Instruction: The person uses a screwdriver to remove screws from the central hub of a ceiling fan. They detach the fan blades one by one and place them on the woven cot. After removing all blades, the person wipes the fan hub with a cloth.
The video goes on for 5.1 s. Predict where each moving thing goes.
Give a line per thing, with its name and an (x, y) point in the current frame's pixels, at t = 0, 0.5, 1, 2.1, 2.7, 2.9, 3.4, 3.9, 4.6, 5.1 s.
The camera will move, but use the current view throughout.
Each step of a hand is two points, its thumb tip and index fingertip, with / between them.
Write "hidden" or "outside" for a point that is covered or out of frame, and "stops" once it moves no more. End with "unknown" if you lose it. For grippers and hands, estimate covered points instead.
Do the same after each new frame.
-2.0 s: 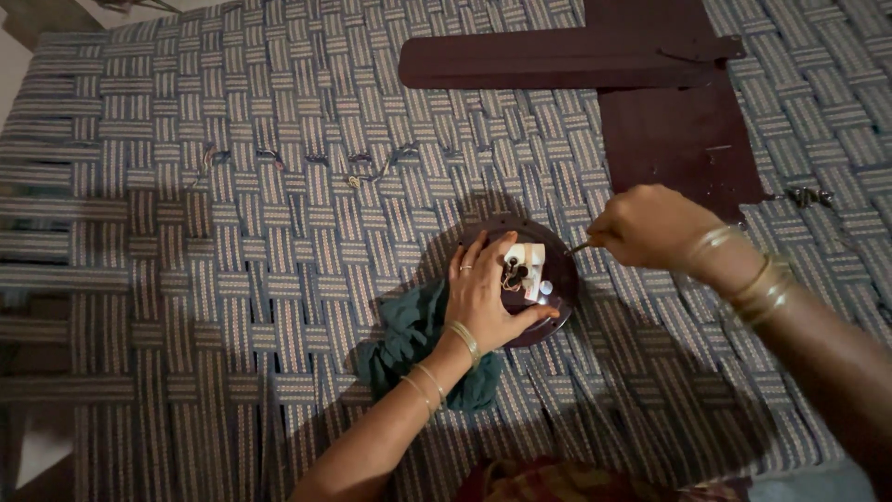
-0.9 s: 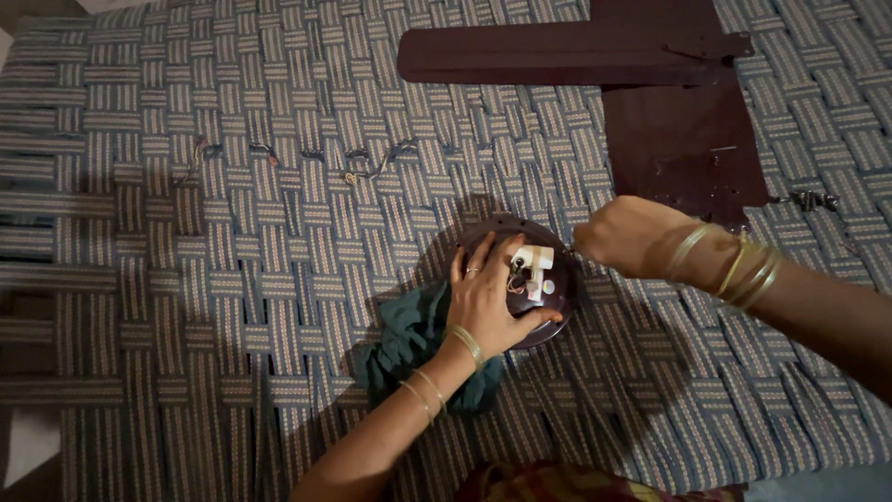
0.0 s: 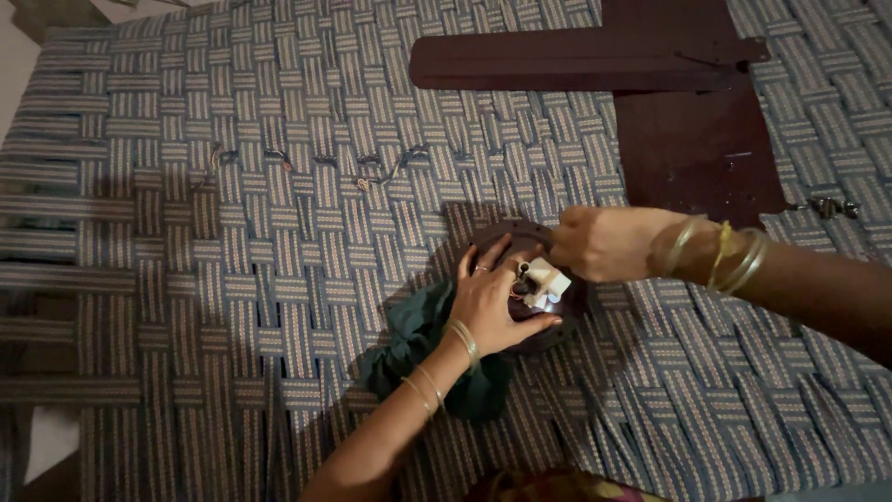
left hand: (558, 322)/(534, 251) (555, 320)/(535, 249) (556, 320)/(536, 248) (559, 322)/(539, 246) (558, 324)/(539, 256) (558, 326)/(542, 256) (557, 328)/(543, 258) (562, 331)/(544, 258) (555, 324)/(542, 257) (542, 260)/(538, 226)
right hand: (583, 253)/(583, 248) (616, 248)/(600, 252) (603, 263)/(598, 261) (621, 267)/(618, 265) (620, 253)/(612, 251) (619, 259)/(619, 256) (611, 255)/(636, 248) (617, 261)/(620, 257) (602, 261)/(616, 256) (590, 254)/(567, 233)

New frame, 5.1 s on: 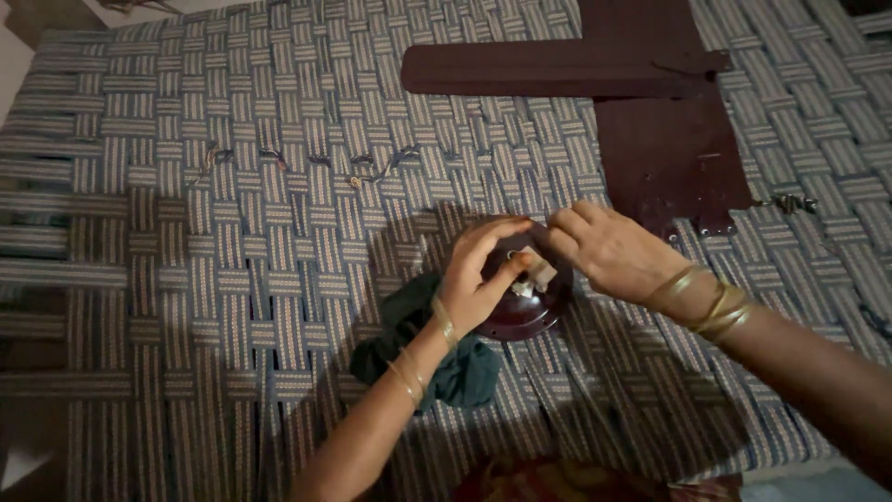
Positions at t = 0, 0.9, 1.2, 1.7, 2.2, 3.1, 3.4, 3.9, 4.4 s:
yellow-handled screwdriver: hidden (611, 237) (607, 236) (592, 236) (595, 236) (583, 239) (586, 235) (574, 236) (585, 236)
left hand: (530, 254)/(526, 222) (558, 225)/(575, 214) (555, 225)/(572, 213) (588, 240)/(599, 218) (594, 242)/(601, 216) (594, 249)/(591, 228) (585, 236)/(601, 221) (600, 249)/(563, 230) (590, 241)/(598, 226)
right hand: (575, 250)/(554, 230) (613, 229)/(627, 218) (603, 231)/(620, 219) (595, 238)/(601, 221) (596, 250)/(594, 226) (585, 248)/(596, 227) (595, 242)/(605, 223) (581, 246)/(594, 222) (574, 253)/(602, 222)

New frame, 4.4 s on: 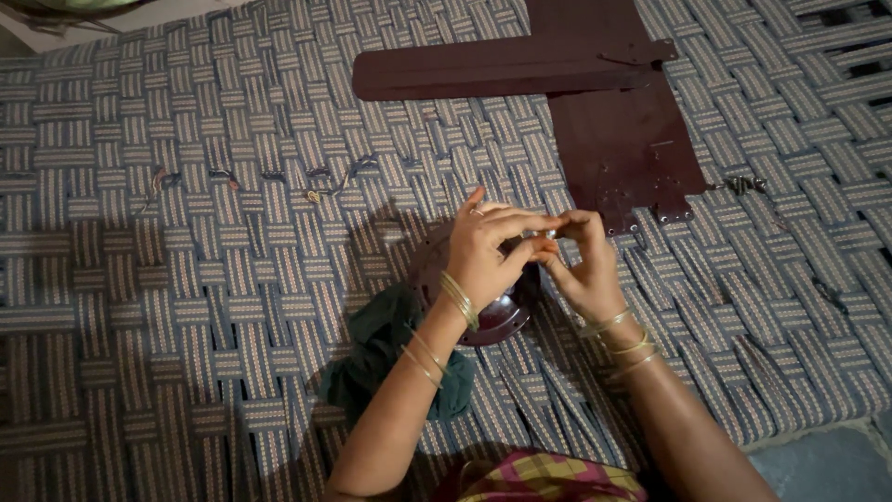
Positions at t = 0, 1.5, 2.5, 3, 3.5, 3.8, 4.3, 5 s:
yellow-handled screwdriver: (545, 236) (532, 245) (409, 233) (418, 242) stops
small metal screw: hidden hidden (536, 258) (533, 261) (532, 261) (533, 259) (532, 259) (645, 215)
left hand: (549, 241)/(555, 225) (563, 253)/(532, 233) (391, 181)/(408, 175) (411, 193)/(426, 200) stops
right hand: (536, 253)/(561, 221) (547, 251)/(540, 243) (536, 258)/(529, 247) (535, 264)/(540, 253) (536, 262)/(538, 255) (542, 253)/(535, 249) (540, 260)/(533, 252) (658, 209)/(660, 193)

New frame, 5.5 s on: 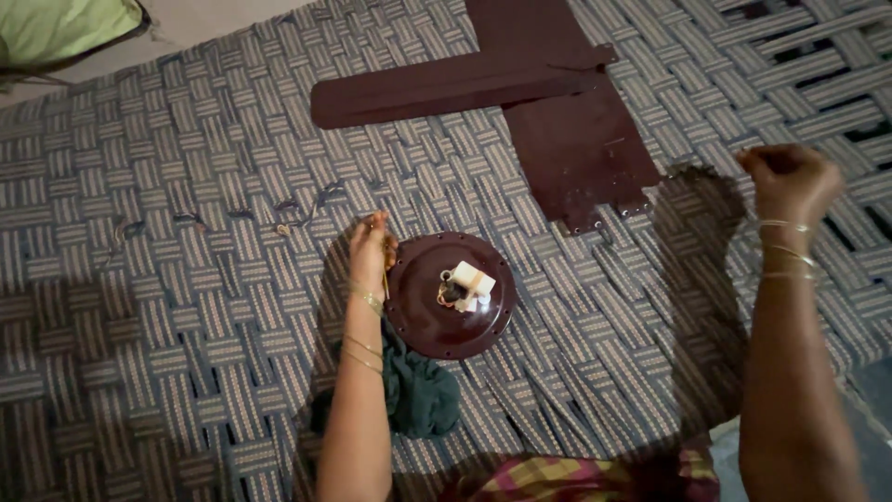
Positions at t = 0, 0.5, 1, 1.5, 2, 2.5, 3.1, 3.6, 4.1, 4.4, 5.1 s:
yellow-handled screwdriver: (386, 261) (380, 255) (521, 274) (695, 240) (684, 257) stops
dark green cloth: (407, 388) (407, 388) (407, 388) (407, 388) (437, 368) (557, 294) (486, 233) (522, 290) (443, 243) (442, 236) (530, 337)
left hand: (378, 215)/(390, 215) (370, 212)/(382, 212) (530, 241)/(540, 227) (477, 300)/(437, 255) (433, 362)/(405, 333) (472, 350)/(404, 274) (463, 360)/(395, 269) (465, 363)/(398, 269) (466, 368)/(396, 273) (462, 369)/(381, 271) (454, 364)/(396, 273)
right hand: (749, 158)/(757, 158) (773, 155)/(765, 158) (546, 323)/(522, 296) (692, 253)/(707, 266) (624, 294)/(646, 276) (564, 273)/(572, 227) (481, 237)/(457, 207) (525, 299)/(507, 267) (449, 240)/(413, 255) (438, 248)/(409, 267) (497, 375)/(458, 350)

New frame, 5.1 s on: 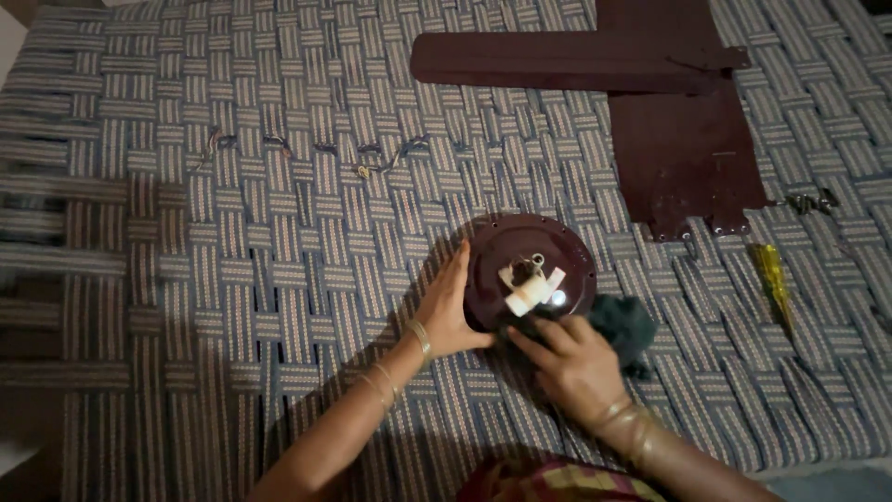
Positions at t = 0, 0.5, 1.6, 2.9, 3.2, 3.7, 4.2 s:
dark green cloth: (602, 332) (544, 305) (554, 346) (553, 331) (582, 307) (559, 269) (545, 363)
left hand: (500, 344)/(462, 242) (500, 335)/(474, 242) (535, 333)/(550, 237) (542, 299)/(557, 246) (540, 275)/(539, 215) (484, 215)/(497, 204) (428, 201)/(503, 195)
right hand: (546, 363)/(514, 329) (479, 294)/(461, 266) (566, 353)/(552, 327) (550, 350)/(532, 314) (567, 269)/(555, 231) (530, 245)/(519, 222) (511, 363)/(504, 323)

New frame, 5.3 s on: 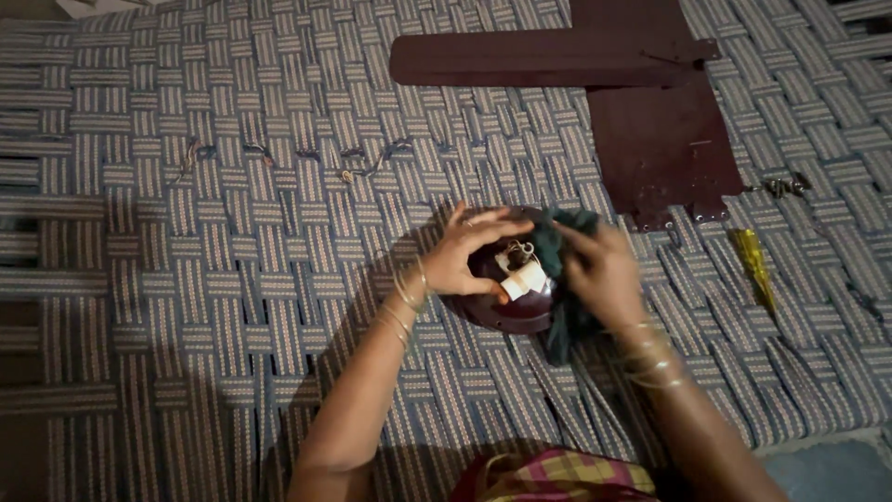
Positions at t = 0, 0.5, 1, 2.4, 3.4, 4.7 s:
maroon round ceiling fan hub: (507, 273) (508, 268) (512, 264) (519, 259) (512, 265) (514, 292)
dark green cloth: (569, 279) (566, 301) (563, 268) (538, 339) (576, 271) (581, 322)
left hand: (503, 301)/(527, 229) (523, 296)/(525, 238) (528, 285)/(525, 233) (408, 224)/(471, 204) (450, 222)/(480, 205) (472, 222)/(470, 218)
right hand: (570, 257)/(563, 222) (568, 288)/(577, 271) (548, 228)/(536, 214) (477, 325)/(478, 315) (569, 229)/(566, 213) (584, 291)/(603, 261)

